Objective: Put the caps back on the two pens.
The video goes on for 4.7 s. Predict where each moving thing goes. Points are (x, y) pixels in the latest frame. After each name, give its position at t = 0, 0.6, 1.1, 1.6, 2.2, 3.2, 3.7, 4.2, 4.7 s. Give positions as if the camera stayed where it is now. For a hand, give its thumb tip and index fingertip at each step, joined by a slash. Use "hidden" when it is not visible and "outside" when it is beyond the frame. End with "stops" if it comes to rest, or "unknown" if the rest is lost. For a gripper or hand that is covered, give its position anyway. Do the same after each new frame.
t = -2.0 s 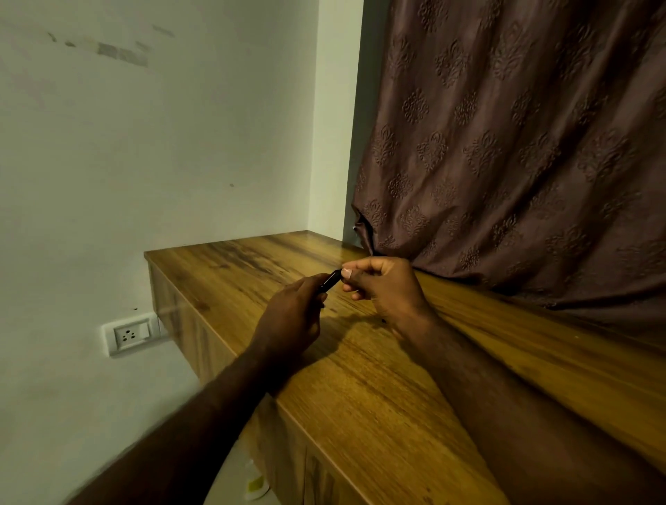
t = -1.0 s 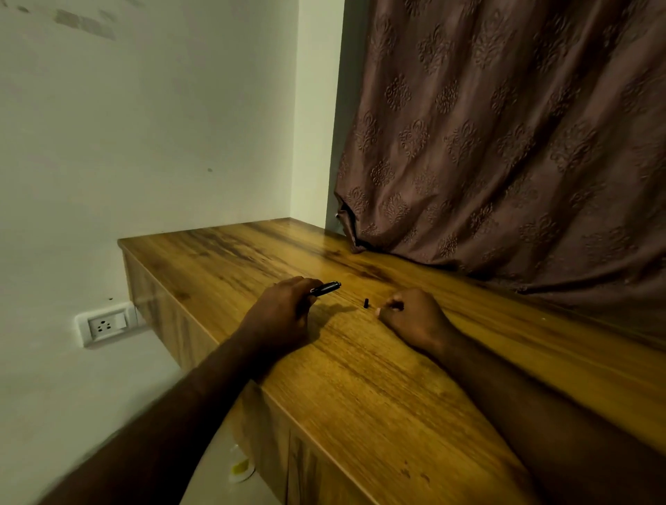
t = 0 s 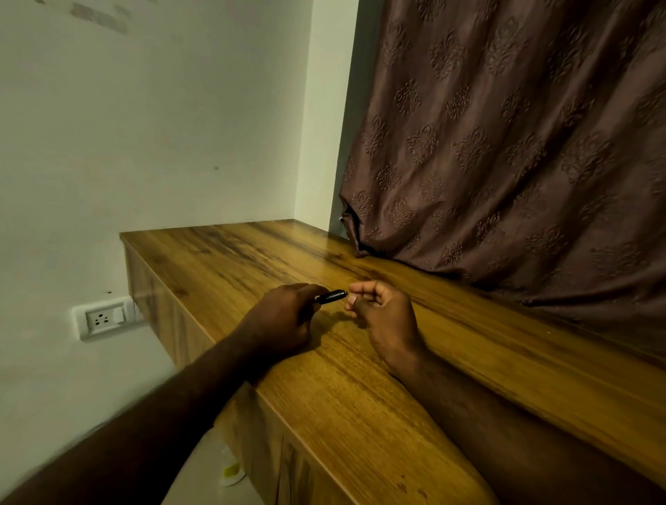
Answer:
black pen: (326, 299) (327, 300) (329, 301) (328, 300) (325, 298) (321, 302) (328, 304) (328, 298) (351, 286)
small black pen cap: hidden hidden hidden hidden (368, 310) (349, 300) hidden hidden hidden
left hand: (326, 305)/(334, 290) (333, 313)/(338, 288) (330, 326)/(339, 287) (320, 323)/(336, 287) (323, 318)/(330, 293) (317, 322)/(329, 292) (316, 327)/(334, 292) (325, 312)/(331, 281) (325, 306)/(328, 297)
right hand: (352, 296)/(349, 287) (353, 296)/(348, 295) (353, 294)/(348, 305) (354, 295)/(349, 298) (370, 301)/(378, 287) (352, 304)/(352, 298) (346, 296)/(346, 308) (346, 291)/(342, 294) (368, 267)/(380, 262)

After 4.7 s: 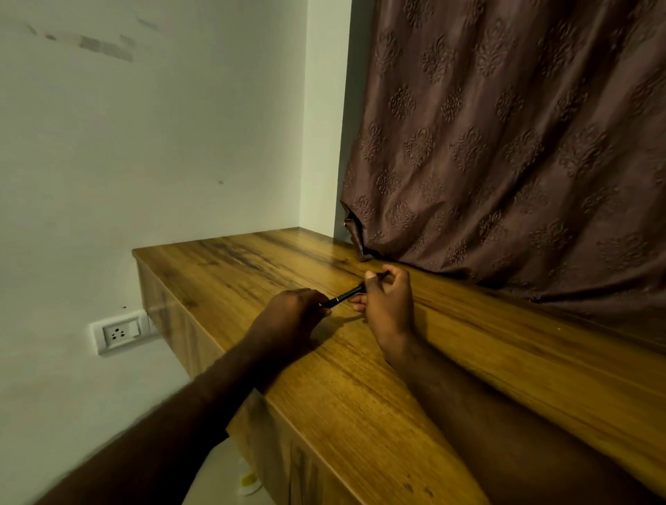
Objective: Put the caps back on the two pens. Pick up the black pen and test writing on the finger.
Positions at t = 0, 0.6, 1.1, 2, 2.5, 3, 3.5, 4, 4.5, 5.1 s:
black pen: (354, 291) (366, 287) (374, 280) (371, 270) (368, 273) (379, 259) (369, 246) (361, 236) (352, 239) (371, 196)
left hand: (329, 311)/(332, 302) (332, 323)/(320, 319) (328, 321)/(313, 330) (326, 311)/(322, 297) (334, 310)/(316, 255) (339, 311)/(306, 250) (332, 312)/(312, 254) (327, 314)/(317, 282) (322, 311)/(318, 308) (295, 222)/(311, 213)
right hand: (370, 271)/(382, 265) (370, 275)/(395, 257) (380, 269)/(404, 252) (378, 257)/(404, 240) (374, 260)/(399, 240) (386, 250)/(412, 241) (376, 235)/(401, 220) (368, 224)/(396, 203) (357, 220)/(376, 195) (384, 183)/(411, 168)

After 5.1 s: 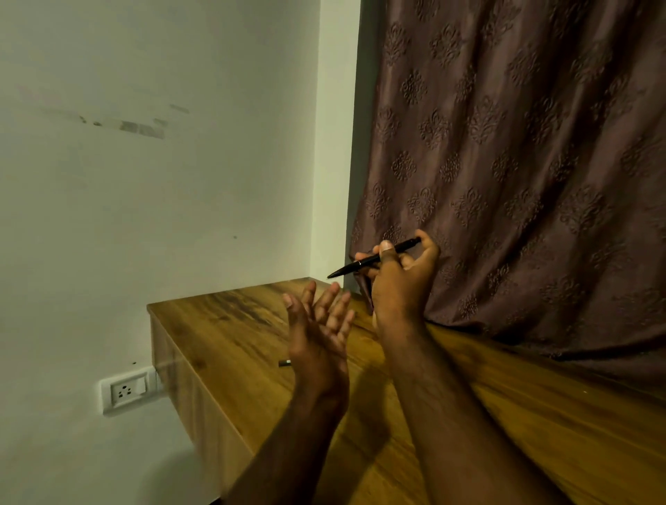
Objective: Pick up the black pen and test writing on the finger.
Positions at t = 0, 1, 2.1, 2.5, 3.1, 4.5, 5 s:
black pen: (375, 258) (374, 255) (368, 268) (369, 274) (362, 283) (383, 298) (383, 303)
left hand: (300, 292)/(317, 277) (375, 304)/(312, 271) (364, 348)/(309, 308) (367, 357)/(307, 312) (365, 359)/(311, 316) (359, 366)/(331, 325) (361, 370)/(325, 320)
right hand: (387, 247)/(412, 232) (382, 240)/(415, 223) (374, 251)/(403, 235) (373, 258)/(399, 238) (365, 265)/(390, 243) (391, 284)/(420, 270) (392, 290)/(421, 278)

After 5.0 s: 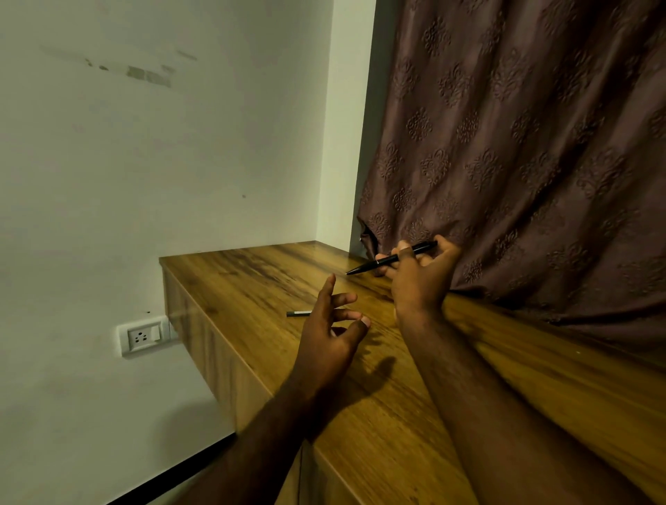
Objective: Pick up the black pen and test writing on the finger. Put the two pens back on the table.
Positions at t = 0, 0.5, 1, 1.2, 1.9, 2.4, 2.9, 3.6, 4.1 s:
black pen: (391, 258) (388, 254) (391, 258) (392, 257) (390, 258) (385, 260) (369, 285) (316, 316) (307, 323)
left hand: (367, 318)/(334, 272) (367, 317)/(333, 272) (365, 317)/(332, 273) (365, 318)/(333, 274) (365, 318)/(336, 274) (365, 317)/(340, 274) (336, 301)/(339, 301) (284, 321)/(282, 321) (277, 319)/(274, 321)
right hand: (401, 245)/(430, 235) (394, 238)/(430, 226) (400, 241)/(430, 230) (401, 242)/(432, 231) (399, 242)/(430, 230) (392, 246)/(425, 233) (377, 268)/(390, 257) (341, 309)/(336, 312) (329, 318)/(327, 316)

